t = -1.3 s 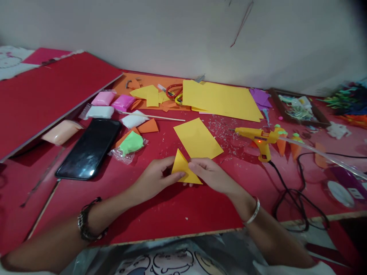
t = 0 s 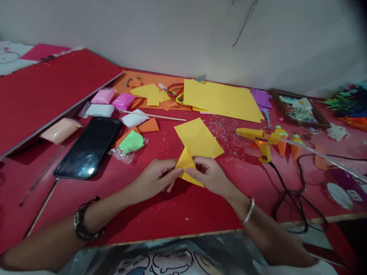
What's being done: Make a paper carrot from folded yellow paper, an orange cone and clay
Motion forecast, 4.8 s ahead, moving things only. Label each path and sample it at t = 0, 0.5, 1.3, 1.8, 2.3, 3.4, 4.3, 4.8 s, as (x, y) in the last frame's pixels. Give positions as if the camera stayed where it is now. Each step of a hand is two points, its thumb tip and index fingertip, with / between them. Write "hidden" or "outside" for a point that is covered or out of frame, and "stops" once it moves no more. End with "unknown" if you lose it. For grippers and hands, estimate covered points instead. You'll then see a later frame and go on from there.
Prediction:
small folded yellow paper: (186, 165) (187, 164) (181, 163) (185, 167) (189, 166) (185, 161) (187, 166) (187, 178)
left hand: (183, 170)/(173, 185) (181, 168)/(172, 182) (174, 165)/(167, 181) (179, 163)/(171, 182) (183, 169)/(172, 186) (180, 168)/(175, 182) (185, 175)/(175, 187) (187, 186)/(185, 192)
right hand: (185, 169)/(189, 175) (190, 164)/(191, 178) (184, 180)/(179, 161) (188, 169)/(192, 171) (189, 164)/(194, 161) (186, 170)/(187, 173) (183, 173)/(181, 166) (182, 173)/(189, 182)

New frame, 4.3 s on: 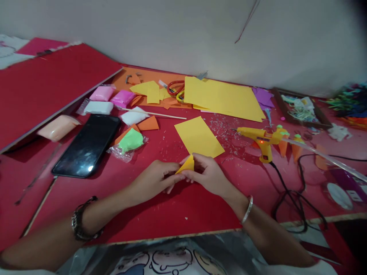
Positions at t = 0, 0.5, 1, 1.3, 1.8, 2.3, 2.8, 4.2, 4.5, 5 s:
small folded yellow paper: (187, 165) (187, 177) (186, 162) (185, 160) (178, 150) (172, 138) (167, 141) stops
yellow paper sheet: (199, 137) (199, 137) (199, 137) (199, 137) (196, 143) (195, 139) (211, 140) (197, 174) (194, 172) (191, 170)
left hand: (185, 175)/(174, 186) (186, 185)/(185, 192) (185, 172)/(175, 184) (185, 171)/(175, 183) (178, 161)/(169, 171) (166, 148)/(161, 159) (164, 152)/(155, 161) (184, 190)/(192, 160) (186, 192)/(191, 158) (188, 190)/(189, 156)
right hand: (183, 173)/(181, 165) (182, 173)/(188, 182) (190, 162)/(190, 176) (185, 167)/(190, 176) (209, 145)/(208, 163) (199, 166)/(192, 144) (227, 150)/(218, 137) (226, 184)/(214, 188) (207, 174)/(205, 174) (195, 164)/(200, 165)

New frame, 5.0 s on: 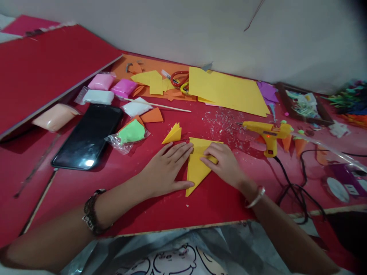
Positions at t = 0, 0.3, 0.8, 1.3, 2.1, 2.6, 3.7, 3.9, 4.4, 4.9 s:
yellow paper sheet: (199, 163) (199, 162) (198, 162) (198, 161) (199, 160) (204, 159) (204, 160) (202, 159) (203, 155) (208, 155)
right hand: (201, 158)/(205, 159) (200, 157)/(204, 158) (199, 156)/(203, 158) (199, 156)/(202, 157) (200, 155)/(203, 157) (207, 198)/(191, 191) (230, 168)/(225, 155) (224, 166)/(219, 149) (223, 157)/(215, 150) (227, 172)/(228, 141)

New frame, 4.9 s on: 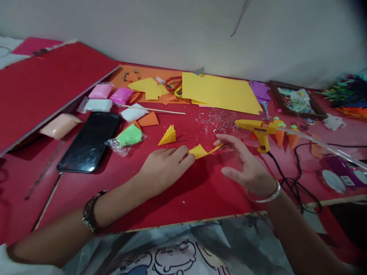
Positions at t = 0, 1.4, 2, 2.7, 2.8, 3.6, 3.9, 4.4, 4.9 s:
yellow paper sheet: (199, 152) (193, 170) (192, 169) (195, 165) (195, 166) (192, 168) (192, 169) (192, 169) (192, 174)
left hand: (182, 159)/(187, 158) (176, 186)/(178, 183) (179, 180)/(168, 181) (176, 181)/(193, 183) (176, 181)/(192, 182) (155, 184)/(172, 185) (152, 184)/(171, 185) (151, 187)/(171, 185) (148, 183)/(168, 173)
right hand: (217, 167)/(217, 138) (201, 185)/(197, 183) (196, 175)/(199, 174) (197, 175)/(200, 173) (196, 175)/(200, 174) (203, 187)/(184, 181) (218, 189)/(198, 183) (226, 186)/(216, 183) (205, 176)/(194, 161)

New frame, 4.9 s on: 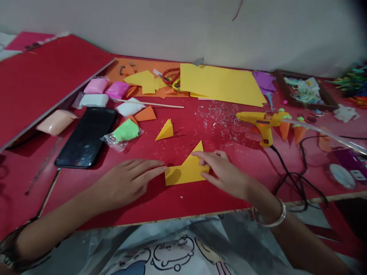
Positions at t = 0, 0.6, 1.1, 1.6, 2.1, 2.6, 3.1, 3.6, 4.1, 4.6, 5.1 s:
yellow paper sheet: (190, 169) (210, 167) (213, 167) (209, 169) (207, 169) (207, 169) (209, 170) (209, 170) (211, 172) (199, 165) (196, 163)
yellow paper strip: hidden hidden hidden hidden (216, 162) (218, 165) (230, 169) (238, 173) (239, 159) (192, 107) (140, 75)
left hand: (145, 178)/(165, 168) (194, 180)/(194, 169) (199, 166)/(201, 151) (198, 163)/(200, 156) (198, 164)/(203, 153) (196, 165)/(204, 152) (196, 164)/(204, 150) (196, 164)/(204, 150) (208, 164)/(211, 150) (187, 106)/(180, 114) (141, 75)/(136, 66)
right hand: (203, 171)/(192, 156) (222, 151)/(212, 158) (217, 151)/(211, 149) (216, 157)/(210, 156) (215, 163)/(216, 153) (224, 164)/(219, 160) (235, 169)/(227, 169) (245, 172)/(238, 171) (245, 164)/(240, 163) (210, 155)/(220, 124) (206, 171)/(196, 146)

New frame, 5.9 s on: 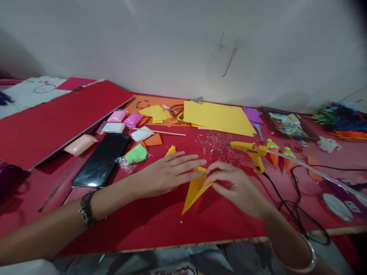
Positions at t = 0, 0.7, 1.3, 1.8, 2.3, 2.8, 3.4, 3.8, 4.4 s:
yellow paper sheet: (196, 188) (194, 203) (191, 191) (190, 189) (190, 188) (190, 189) (191, 187) (191, 188) (189, 186)
left hand: (180, 176)/(201, 176) (173, 206)/(175, 205) (171, 203)/(174, 206) (170, 196)/(165, 201) (170, 191)/(165, 196) (171, 191)/(165, 196) (173, 197)/(187, 189) (173, 199)/(190, 186) (169, 200)/(189, 180)
right hand: (213, 182)/(205, 187) (216, 202)/(209, 204) (213, 199)/(209, 202) (208, 191)/(211, 198) (208, 189)/(213, 196) (209, 188)/(213, 195) (208, 185)/(214, 193) (208, 185)/(213, 193) (186, 210)/(178, 202)

